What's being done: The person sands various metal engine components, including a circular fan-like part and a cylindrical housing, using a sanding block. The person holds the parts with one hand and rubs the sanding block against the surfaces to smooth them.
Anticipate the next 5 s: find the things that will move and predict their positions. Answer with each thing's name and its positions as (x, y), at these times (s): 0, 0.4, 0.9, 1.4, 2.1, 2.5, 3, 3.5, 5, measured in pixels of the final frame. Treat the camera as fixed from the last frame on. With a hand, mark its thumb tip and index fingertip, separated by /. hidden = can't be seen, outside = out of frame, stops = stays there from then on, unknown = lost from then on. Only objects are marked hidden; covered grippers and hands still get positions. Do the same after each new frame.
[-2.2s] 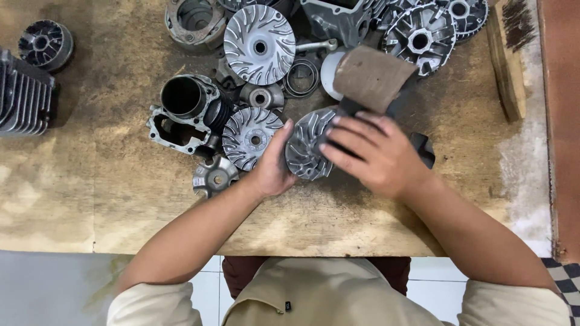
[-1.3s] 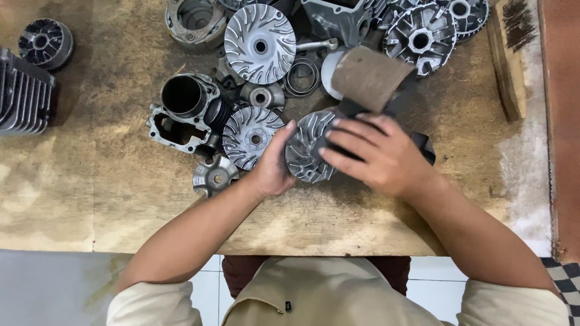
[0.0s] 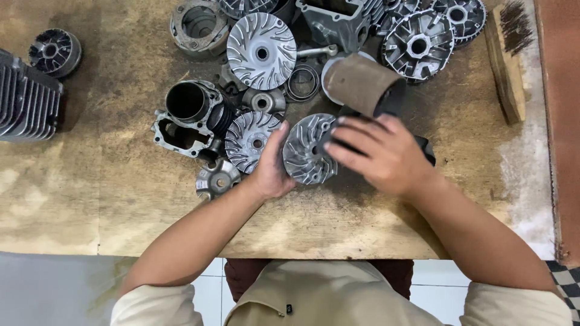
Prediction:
finned metal pulley disc: (315, 149) (314, 149) (316, 149) (315, 147) (315, 144) (313, 143) (311, 137) (309, 136) (322, 145)
curled sandpaper sheet: (362, 95) (370, 90) (362, 96) (376, 95) (368, 94) (406, 70) (396, 80) (369, 93) (400, 90)
left hand: (279, 120)/(319, 124) (280, 119)/(318, 122) (281, 119)/(321, 123) (281, 120)/(319, 120) (282, 122)/(318, 119) (270, 113)/(318, 112) (271, 121)/(308, 113) (277, 123)/(308, 116) (323, 159)/(335, 121)
right hand: (347, 159)/(326, 143) (347, 155)/(331, 141) (348, 161)/(325, 145) (346, 168)/(323, 148) (357, 153)/(331, 134) (370, 130)/(349, 112) (363, 142)/(340, 125) (341, 157)/(319, 139) (361, 158)/(330, 133)

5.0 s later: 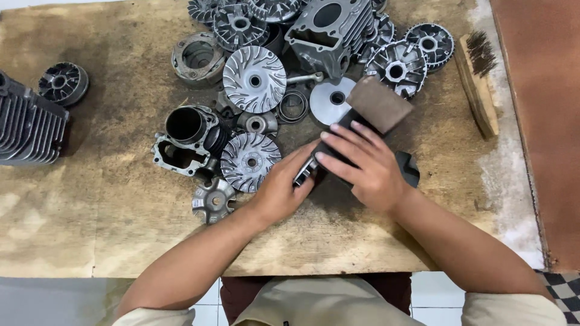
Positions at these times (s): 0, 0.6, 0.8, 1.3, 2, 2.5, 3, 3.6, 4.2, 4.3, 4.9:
finned metal pulley disc: (310, 167) (306, 175) (302, 179) (312, 177) (310, 174) (314, 161) (307, 167) (302, 172) (298, 180) (302, 174) (309, 161)
curled sandpaper sheet: (372, 115) (359, 141) (370, 131) (357, 120) (357, 127) (380, 103) (363, 117) (363, 128) (364, 133) (365, 131) (390, 115)
left hand: (311, 179)/(320, 145) (312, 181)/(319, 151) (309, 183)/(320, 153) (313, 186)/(321, 156) (314, 187)/(320, 155) (323, 177)/(323, 142) (313, 173)/(315, 152) (312, 173)/(315, 151) (311, 180)/(317, 153) (312, 178)/(317, 154) (316, 162)/(321, 138)
right hand: (343, 174)/(315, 154) (339, 185)/(311, 167) (340, 203)/(307, 177) (345, 182)/(313, 161) (346, 199)/(313, 170) (351, 147)/(334, 138) (340, 170)/(314, 153) (336, 176)/(307, 164) (331, 180)/(298, 174) (336, 169)/(307, 162) (354, 153)/(322, 137)

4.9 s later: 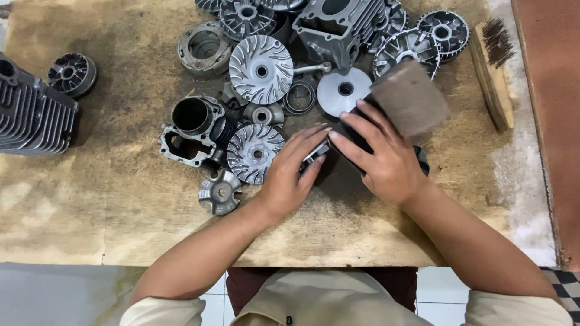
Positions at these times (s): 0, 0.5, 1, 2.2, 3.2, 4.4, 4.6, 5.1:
finned metal pulley disc: (316, 154) (317, 162) (307, 167) (309, 160) (305, 160) (303, 157) (310, 151) (310, 149)
curled sandpaper sheet: (401, 107) (379, 114) (370, 128) (367, 124) (364, 123) (363, 112) (375, 104) (384, 107)
left hand: (323, 155)/(329, 130) (322, 167)/(326, 151) (319, 165)/(325, 144) (321, 157)/(325, 138) (318, 158)/(324, 135) (321, 154)/(318, 140) (318, 153)/(315, 140) (320, 151)/(323, 133)
right hand: (362, 146)/(329, 130) (344, 151)/(321, 141) (335, 173)/(310, 164) (346, 162)/(313, 153) (339, 172)/(312, 153) (349, 153)/(308, 143) (351, 148)/(322, 134) (355, 148)/(321, 134)

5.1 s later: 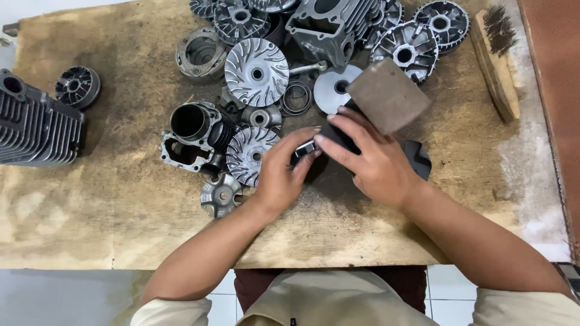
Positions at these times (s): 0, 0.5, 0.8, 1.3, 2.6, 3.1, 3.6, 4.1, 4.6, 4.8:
left hand: (318, 152)/(319, 133) (309, 154)/(303, 137) (319, 158)/(314, 140) (317, 154)/(311, 139) (314, 153)/(313, 141) (317, 153)/(310, 137) (319, 145)/(314, 136) (319, 148)/(318, 127) (314, 148)/(315, 129) (309, 143)/(312, 129)
right hand: (354, 147)/(317, 135) (357, 141)/(321, 128) (350, 146)/(319, 135) (344, 146)/(313, 138) (344, 153)/(310, 141) (360, 144)/(321, 133) (346, 149)/(311, 141) (359, 136)/(322, 128) (348, 143)/(311, 134) (361, 138)/(321, 125)

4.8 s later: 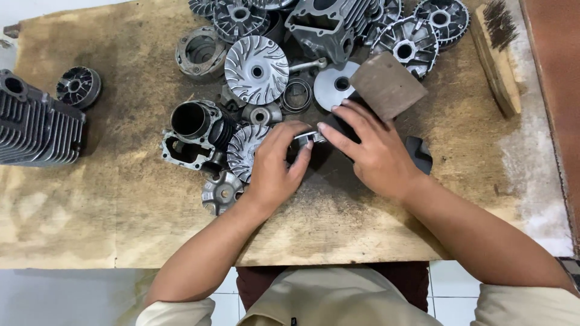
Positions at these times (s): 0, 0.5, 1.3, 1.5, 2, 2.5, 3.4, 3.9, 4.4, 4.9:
finned metal pulley disc: (308, 141) (296, 133) (304, 151) (313, 154) (315, 161) (315, 164) (314, 166) (309, 171) (315, 169) (315, 161)
curled sandpaper sheet: (382, 94) (385, 88) (357, 115) (370, 107) (347, 124) (355, 111) (352, 122) (340, 140) (357, 116) (358, 128)
left hand: (309, 143)/(311, 129) (278, 128)/(280, 118) (286, 148)/(311, 137) (280, 140)/(319, 137) (286, 142)/(317, 141) (288, 137)/(323, 135) (292, 135)/(325, 141) (294, 137)/(325, 144) (288, 133)/(326, 138) (283, 134)/(322, 135)
right hand: (360, 137)/(319, 125) (367, 131)/(325, 116) (326, 172)/(301, 166) (323, 170)/(304, 152) (326, 176)/(297, 173) (331, 183)/(304, 160) (327, 172)/(300, 170) (327, 189)/(296, 181) (327, 187)/(302, 172) (328, 177)/(304, 162)

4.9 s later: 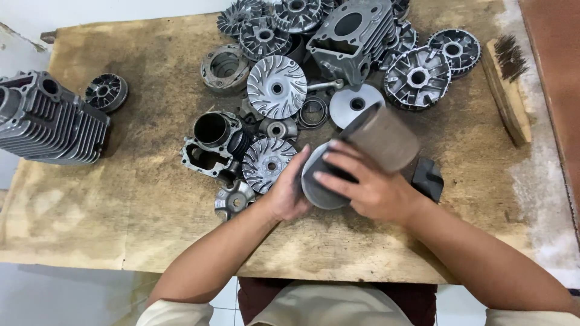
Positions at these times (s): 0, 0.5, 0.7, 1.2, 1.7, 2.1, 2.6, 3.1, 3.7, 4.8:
finned metal pulley disc: (329, 176) (327, 167) (330, 166) (333, 168) (330, 168) (332, 166) (325, 164) (315, 155) (312, 151) (324, 161)
curled sandpaper sheet: (373, 146) (380, 135) (383, 126) (380, 136) (395, 129) (385, 137) (404, 119) (386, 137) (367, 157) (389, 140)
left hand: (300, 148)/(336, 152) (295, 146)/(329, 146) (296, 148)/(331, 148) (300, 150)/(329, 150) (295, 143)/(335, 144) (297, 147)/(331, 147) (290, 136)/(327, 137) (276, 129)/(315, 130) (266, 127)/(306, 129) (285, 137)/(327, 139)
right hand: (343, 191)/(320, 175) (344, 184)/(318, 176) (357, 167)/(324, 158) (351, 174)/(316, 170) (352, 169)/(328, 156) (341, 184)/(317, 164) (353, 160)/(336, 140) (349, 179)/(322, 168) (340, 210)/(314, 193) (350, 194)/(324, 177)

